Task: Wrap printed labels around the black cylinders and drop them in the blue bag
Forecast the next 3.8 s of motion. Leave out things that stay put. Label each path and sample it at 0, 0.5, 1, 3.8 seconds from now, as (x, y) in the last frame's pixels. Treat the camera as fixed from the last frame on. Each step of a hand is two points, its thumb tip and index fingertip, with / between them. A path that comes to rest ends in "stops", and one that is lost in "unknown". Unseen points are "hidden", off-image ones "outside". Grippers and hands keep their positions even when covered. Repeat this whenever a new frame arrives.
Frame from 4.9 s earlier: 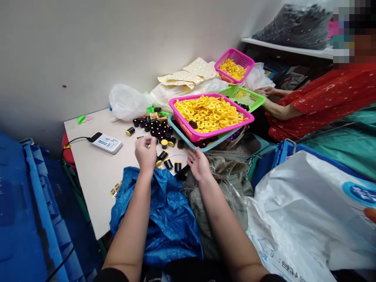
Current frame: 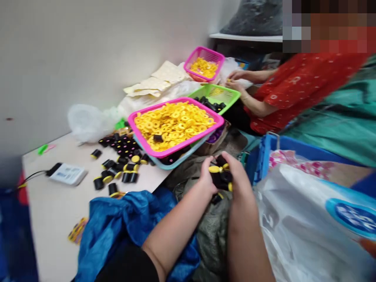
handful of black and yellow cylinders: (220, 174) (104, 178) (105, 175) hidden
left hand: (212, 157)/(221, 163) (85, 167)/(102, 165) (98, 151)/(98, 157) unknown
right hand: (221, 152)/(214, 156) (79, 159)/(88, 167) (133, 184)/(139, 188) (207, 176)/(207, 180)

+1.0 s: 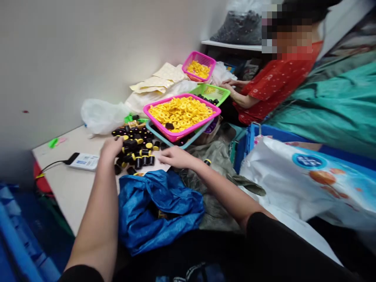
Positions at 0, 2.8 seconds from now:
right hand: (160, 158)/(163, 162) (209, 163)/(209, 166)

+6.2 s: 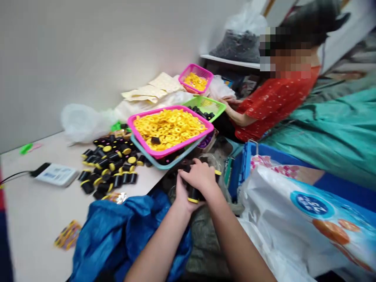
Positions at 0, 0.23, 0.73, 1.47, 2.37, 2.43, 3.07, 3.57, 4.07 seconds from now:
gray-green woven sack: (207, 215) (207, 215) (207, 215) (205, 193) (202, 198) (199, 200) (203, 201) stops
handful of black and yellow cylinders: (196, 182) (170, 199) (98, 162) (115, 168) hidden hidden hidden hidden hidden
pair of black and yellow cylinders: hidden hidden hidden hidden hidden (200, 181) (210, 177) (204, 183) (171, 183)
left hand: (181, 171)/(201, 173) (148, 184)/(173, 181) (72, 155)/(88, 154) (177, 186)/(178, 187) (191, 178)/(191, 177) (192, 177)/(191, 176) (188, 172)/(188, 175) unknown
right hand: (180, 170)/(187, 170) (144, 189)/(157, 184) (85, 160)/(97, 151) (207, 223)/(207, 210) unknown

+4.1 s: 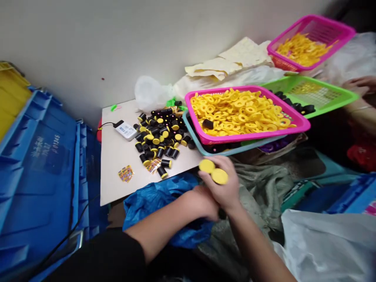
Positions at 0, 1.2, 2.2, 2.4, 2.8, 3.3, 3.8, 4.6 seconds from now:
blue woven bag: (162, 205) (160, 213) (177, 208) (173, 205) stops
black cylinder with yellow cap: hidden (118, 214) (154, 214) (164, 214) (129, 191) (170, 185) (179, 198) (169, 202)
yellow printed label: hidden hidden hidden (146, 164) (146, 166) (144, 171) (143, 177) (136, 176)
right hand: (201, 173)/(206, 162) (172, 190)/(171, 194) (190, 192)/(185, 185) (161, 176)/(159, 173) (147, 171)/(151, 171) (166, 186)/(170, 179) (181, 196)/(182, 189) (169, 190)/(168, 194)

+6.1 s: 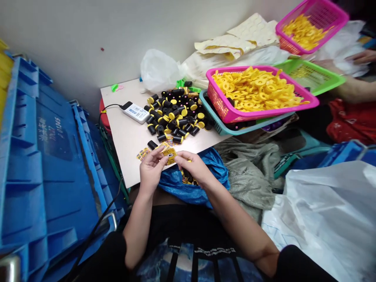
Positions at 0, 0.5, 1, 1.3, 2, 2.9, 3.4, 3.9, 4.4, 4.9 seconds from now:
black cylinder with yellow cap: hidden (205, 160) (199, 160) (198, 162) (192, 175) hidden hidden hidden hidden hidden
black cylinder with yellow cap: hidden hidden hidden hidden hidden hidden hidden hidden (184, 140) (188, 160)
yellow printed label: (169, 153) (175, 155) (186, 165) (189, 164) (191, 175) hidden hidden hidden hidden hidden
yellow printed label: hidden hidden hidden hidden hidden (162, 153) (173, 157) (178, 165) (165, 161) (176, 163)
left hand: (168, 157)/(163, 148) (177, 157)/(176, 159) (182, 161)/(184, 162) (184, 162)/(185, 162) (200, 187)/(196, 170) (164, 163)/(166, 162) (172, 155)/(169, 151) (176, 164)/(172, 155) (162, 159)/(162, 156) (171, 161)/(171, 158)
right hand: (175, 156)/(173, 162) (209, 152)/(203, 154) (202, 165)/(196, 152) (198, 168)/(193, 154) (203, 174)/(188, 163) (167, 156)/(168, 156) (177, 153)/(173, 151) (179, 154)/(173, 147) (183, 146)/(183, 137) (189, 167)/(185, 154)

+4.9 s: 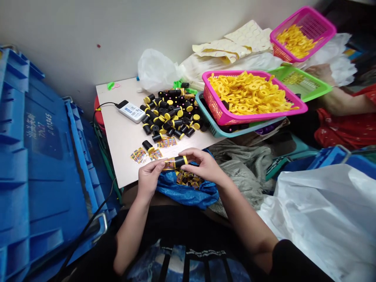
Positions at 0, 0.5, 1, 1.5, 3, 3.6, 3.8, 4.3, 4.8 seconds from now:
black cylinder with yellow cap: (180, 161) (178, 171) hidden hidden hidden hidden hidden hidden hidden
black cylinder with yellow cap: hidden hidden hidden hidden (161, 144) (169, 163) (173, 168) (192, 181) hidden
yellow printed label: (169, 164) (175, 171) hidden hidden hidden hidden hidden hidden hidden
yellow printed label: (155, 154) (155, 154) (155, 154) (158, 165) (148, 158) (162, 165) (170, 169) (190, 181) hidden
left hand: (164, 162)/(165, 159) (184, 174)/(180, 165) (167, 165)/(166, 159) (148, 160)/(152, 166) (141, 156)/(142, 154) (171, 168)/(165, 156) (179, 173)/(177, 161) (199, 189)/(196, 171) (156, 172)/(157, 162)
right hand: (181, 168)/(179, 155) (185, 163)/(170, 161) (182, 161)/(181, 157) (164, 169)/(162, 168) (161, 148)/(160, 139) (175, 169)/(170, 158) (182, 163)/(169, 157) (195, 171)/(189, 168) (156, 147)/(155, 149)

